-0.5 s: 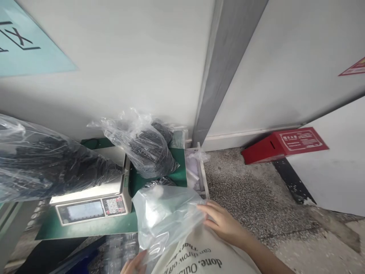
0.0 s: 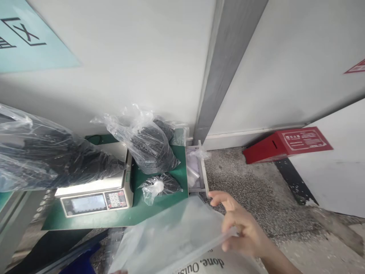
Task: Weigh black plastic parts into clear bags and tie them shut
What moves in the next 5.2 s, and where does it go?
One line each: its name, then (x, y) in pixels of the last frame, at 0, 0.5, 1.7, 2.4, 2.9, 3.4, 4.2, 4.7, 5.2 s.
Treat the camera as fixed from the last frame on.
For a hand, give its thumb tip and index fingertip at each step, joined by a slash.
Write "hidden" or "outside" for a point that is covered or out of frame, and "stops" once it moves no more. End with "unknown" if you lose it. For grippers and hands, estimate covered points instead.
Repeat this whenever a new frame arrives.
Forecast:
flat empty clear plastic bag: (168, 240) (163, 207) (167, 209) (171, 205) (155, 225) stops
open clear plastic bag: hidden hidden hidden (194, 159) (216, 154) (199, 186) (166, 192) (163, 195) (196, 182)
right hand: (224, 247)/(220, 234) (187, 195)/(185, 197) (191, 187)/(190, 184) (185, 164)/(185, 163) (232, 144)/(228, 155) (209, 198)/(210, 208) (202, 181)/(200, 182) (190, 178)/(188, 180) (196, 200)/(199, 197)

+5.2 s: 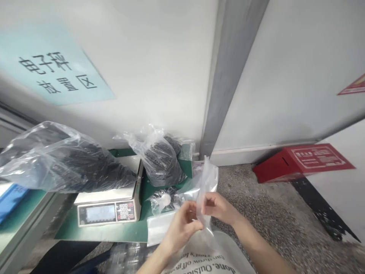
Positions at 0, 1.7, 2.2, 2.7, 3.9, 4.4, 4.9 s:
open clear plastic bag: (201, 194) (175, 200) (205, 200) (194, 211) (170, 214) (169, 210) (176, 210)
small tied bag of black parts: (164, 201) hidden (173, 199) (174, 231) (169, 235) stops
left hand: (204, 222)/(197, 211) (127, 205)/(138, 207) (163, 206)/(167, 198) (177, 253)/(177, 231) (139, 200)/(142, 201) (139, 201)/(137, 194) (167, 201)/(166, 200)
right hand: (201, 211)/(204, 209) (194, 155)/(186, 177) (197, 145)/(204, 164) (160, 168)/(168, 190) (159, 204)/(158, 202) unknown

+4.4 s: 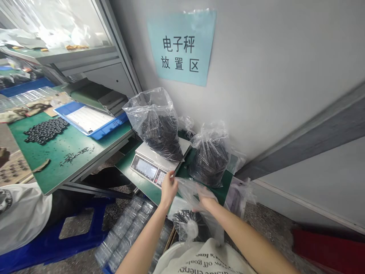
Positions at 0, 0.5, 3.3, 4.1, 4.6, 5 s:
open clear plastic bag: (197, 204) (197, 207) (187, 195) (187, 195) (187, 195) (182, 196)
large clear bag of black parts: (157, 127) (157, 127) (155, 137) (153, 137) (154, 133) (154, 133)
bunch of black plastic strips: hidden hidden hidden (160, 76) (205, 132) (196, 187)
left hand: (179, 179)/(178, 172) (195, 195)/(194, 193) (146, 125)/(149, 121) (145, 120)/(149, 109) (148, 126)/(143, 102) (172, 186)/(173, 185)

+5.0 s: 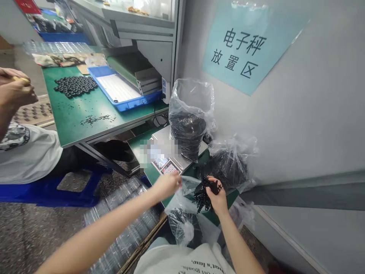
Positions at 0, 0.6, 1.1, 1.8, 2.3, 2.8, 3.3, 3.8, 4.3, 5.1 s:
open clear plastic bag: (188, 196) (196, 204) (200, 199) (197, 198) stops
large clear bag of black parts: (189, 126) (189, 126) (189, 126) (188, 132) (188, 134) (188, 132) (187, 133) (186, 131) (186, 130) (191, 126)
bunch of black plastic strips: (205, 193) (195, 196) stops
bunch of black plastic strips: hidden hidden hidden hidden hidden hidden (205, 85) (204, 86) (204, 87) (230, 192)
left hand: (182, 183)/(182, 182) (188, 209)/(189, 207) (186, 193)/(189, 190) (184, 112)/(188, 111) (181, 114)/(186, 114) (176, 114)/(182, 115) (170, 109)/(183, 95) (161, 113)/(172, 98) (157, 119)/(166, 104) (176, 192)/(180, 189)
right hand: (208, 187)/(208, 182) (200, 200)/(191, 196) (207, 198)/(198, 189) unknown

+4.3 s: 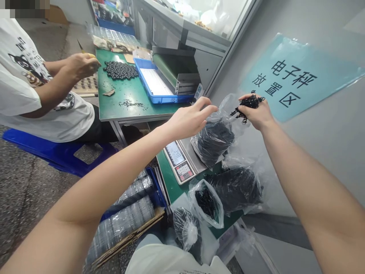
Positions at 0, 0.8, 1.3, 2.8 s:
bunch of black plastic strips: (248, 104) (247, 207) (203, 199) (205, 202)
left hand: (203, 121)/(214, 110) (187, 192)/(191, 190) (195, 198)/(190, 192) (195, 201)/(194, 198)
right hand: (238, 109)/(239, 102) (239, 202)/(242, 199) (205, 207)/(201, 197) (236, 189)/(224, 195)

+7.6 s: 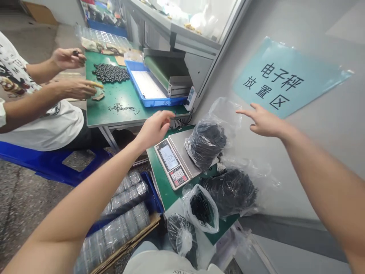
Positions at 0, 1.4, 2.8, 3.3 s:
large clear bag of black parts: (208, 140) (253, 223) (231, 244) (226, 263)
left hand: (167, 125)/(173, 118) (243, 153)/(239, 150) (241, 210)/(236, 212) outside
right hand: (249, 127)/(235, 113) outside (302, 267)/(279, 271) (254, 234)/(254, 241)

